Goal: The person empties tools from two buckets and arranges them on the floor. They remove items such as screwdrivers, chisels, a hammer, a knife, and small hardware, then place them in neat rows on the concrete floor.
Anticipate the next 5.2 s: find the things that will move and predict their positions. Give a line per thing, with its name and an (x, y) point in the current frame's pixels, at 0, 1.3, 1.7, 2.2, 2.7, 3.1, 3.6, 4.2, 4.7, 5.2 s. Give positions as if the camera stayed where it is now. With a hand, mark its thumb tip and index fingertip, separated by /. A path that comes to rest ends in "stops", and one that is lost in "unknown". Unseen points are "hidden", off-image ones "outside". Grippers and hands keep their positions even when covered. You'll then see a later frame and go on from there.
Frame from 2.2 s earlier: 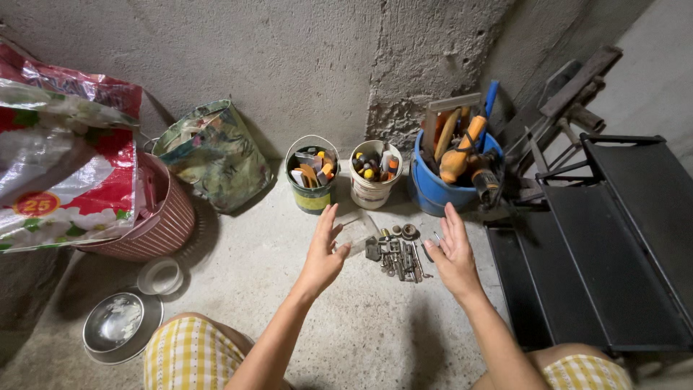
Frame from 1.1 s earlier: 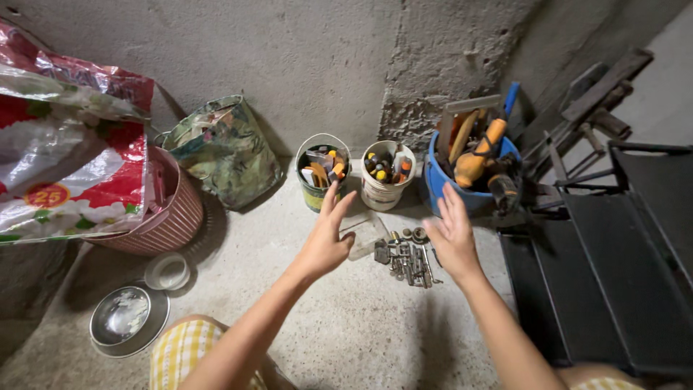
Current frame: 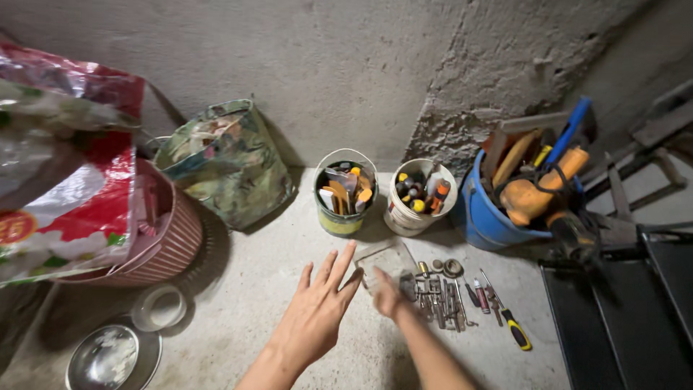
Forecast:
clear plastic tray: (387, 265) (431, 324) (423, 325) (418, 326) (444, 328) (453, 318) (512, 308) (521, 301) (505, 291) (505, 291)
yellow and black screwdriver: (508, 316) (508, 316) (500, 311) (500, 319) (497, 326) (496, 325) (553, 325) (545, 319) (518, 307) (487, 281)
left hand: (327, 309)/(356, 272) (389, 340)/(415, 313) (409, 352)/(402, 319) (411, 350)/(413, 342) (442, 350)/(413, 323) (455, 351)/(425, 319) (518, 383)/(496, 336) (497, 359)/(474, 320) (504, 337)/(483, 300) (475, 322)/(464, 290)
right hand: (378, 292)/(376, 266) (470, 319)/(469, 311) (497, 329)/(507, 316) (501, 353)/(500, 339) (494, 343)/(507, 335) (486, 344)/(489, 347) (536, 340)/(538, 344) (531, 332)/(537, 337) (510, 322)/(519, 324) (481, 287)/(486, 302)

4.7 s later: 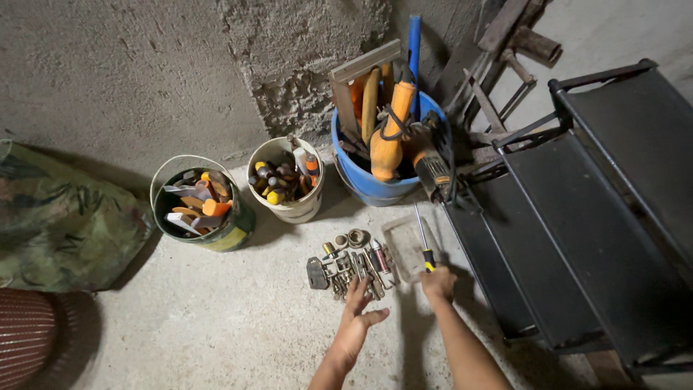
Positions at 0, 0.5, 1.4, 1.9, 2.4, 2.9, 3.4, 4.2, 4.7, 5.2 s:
yellow and black screwdriver: (428, 253) (383, 246) (271, 263) (273, 242) (275, 205) (289, 181) stops
left hand: (385, 311)/(367, 275) (362, 302)/(347, 271) (276, 277)/(256, 260) (273, 236)/(279, 232) (275, 203)/(283, 209) (275, 219)/(277, 207) (179, 332)/(180, 300) (57, 351)/(34, 320) (25, 368)/(9, 340) (40, 372)/(27, 339)
right hand: (421, 273)/(430, 271) (372, 257)/(385, 268) (303, 307)/(290, 281) (314, 290)/(308, 267) (317, 296)/(311, 262) (313, 294)/(310, 255) (287, 335)/(287, 291) (190, 251)/(177, 213) (212, 227)/(212, 217) (180, 235)/(171, 225)

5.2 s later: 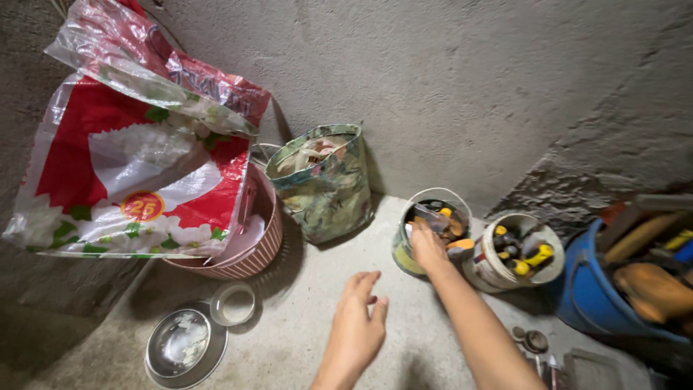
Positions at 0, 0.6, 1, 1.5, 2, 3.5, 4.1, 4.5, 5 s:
small white and orange box: (410, 230) (418, 235) (404, 244) (359, 284) hidden hidden (341, 290) stops
orange oval piece with a hole: (420, 222) (420, 222) (420, 222) (420, 222) (420, 222) (420, 222) (419, 228) (425, 218) (344, 248)
left hand: (384, 300)/(378, 270) (371, 291)/(366, 262) (344, 275)/(341, 251) (344, 278)/(340, 255) (344, 279)/(337, 256) (368, 296)/(363, 267) (387, 307)/(382, 275) (353, 286)/(347, 265) (319, 277)/(316, 260)
right hand: (419, 241)/(415, 229) (425, 241)/(426, 234) (428, 230)/(429, 228) (364, 277)/(365, 276) (360, 281)/(359, 284) (390, 264)/(386, 253) (423, 245)/(426, 242) (432, 225)/(430, 223) (344, 276)/(341, 269)

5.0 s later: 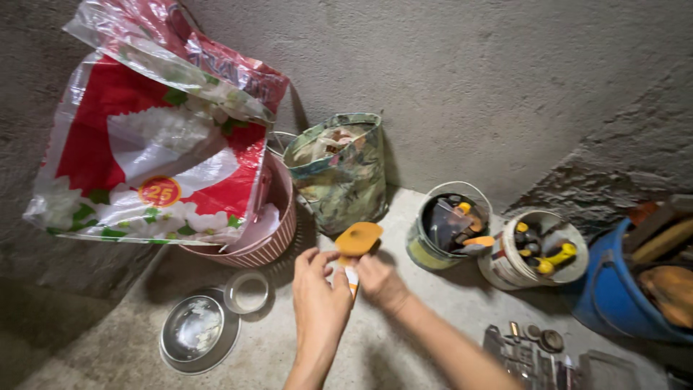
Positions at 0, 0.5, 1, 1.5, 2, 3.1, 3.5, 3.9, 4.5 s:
orange oval piece with a hole: (357, 241) (328, 261) (333, 261) (334, 260) (328, 271) stops
flat steel chisel: hidden hidden hidden hidden hidden (442, 267) (399, 282) (374, 286) (356, 289)
left hand: (338, 270)/(334, 252) (323, 283)/(334, 254) (333, 283)/(335, 252) (340, 278)/(342, 255) (359, 276)/(363, 253) (435, 278)/(451, 291) (419, 317)/(424, 323) (378, 322)/(377, 326) (359, 316)/(355, 317)
right hand: (358, 269)/(355, 262) (316, 305)/(311, 298) (330, 291)/(322, 288) (337, 280)/(319, 274) (364, 271)/(363, 253) (480, 294)/(478, 276) (462, 379)/(462, 339) (465, 343)/(464, 320) (458, 307)/(464, 282)

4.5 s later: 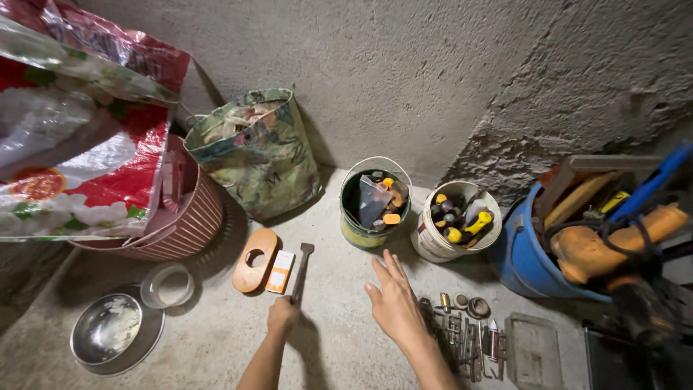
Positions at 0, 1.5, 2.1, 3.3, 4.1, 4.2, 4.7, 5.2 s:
gray-handled knife: hidden (387, 240) (321, 288) (329, 284) stops
orange-handled knife: (390, 219) (390, 219) (390, 219) (380, 219) (307, 281) (312, 284) (310, 287) (328, 270)
left hand: (296, 303)/(294, 304) (350, 295)/(347, 280) (311, 342)/(311, 332) (358, 219)/(361, 212) (276, 315)/(277, 311) (282, 317)/(284, 315) (291, 319)/(298, 324) (323, 284)/(312, 284)
right hand: (368, 286)/(377, 260) (377, 243)/(367, 235) (354, 277)/(349, 262) (375, 266)/(370, 253) (343, 280)/(337, 268) (344, 280)/(338, 267) (349, 275)/(344, 264) (359, 267)/(355, 256)

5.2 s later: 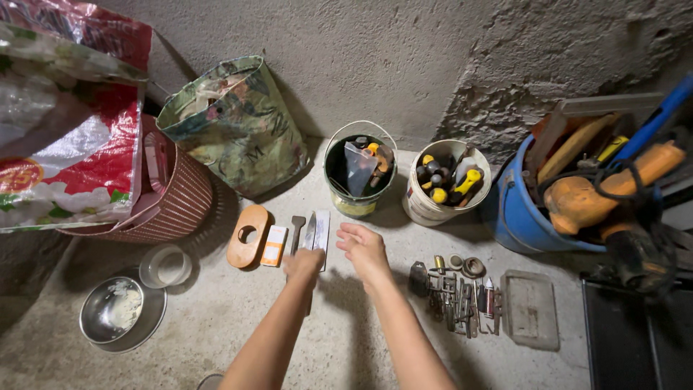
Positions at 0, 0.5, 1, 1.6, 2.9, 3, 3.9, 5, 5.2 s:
orange-handled knife: (309, 241) (311, 251) (342, 243) (342, 243) (342, 243) (342, 243) (342, 243) hidden hidden
clear plastic bag with dark contents: (360, 167) (360, 167) (360, 167) (367, 162) (290, 166) (279, 170) (252, 229) (266, 225) (266, 225)
left hand: (316, 256)/(306, 257) (315, 274)/(304, 266) (354, 188)/(355, 180) (352, 184)/(352, 175) (256, 177)/(257, 165) (249, 180)/(248, 168) (232, 255)/(233, 257) (378, 192)/(393, 146) (376, 173)/(389, 150)
right hand: (346, 235)/(342, 225) (359, 228)/(355, 218) (366, 231)/(368, 198) (378, 225)/(370, 193) (368, 233)/(368, 189) (368, 233)/(368, 190) (370, 231)/(368, 190) stops

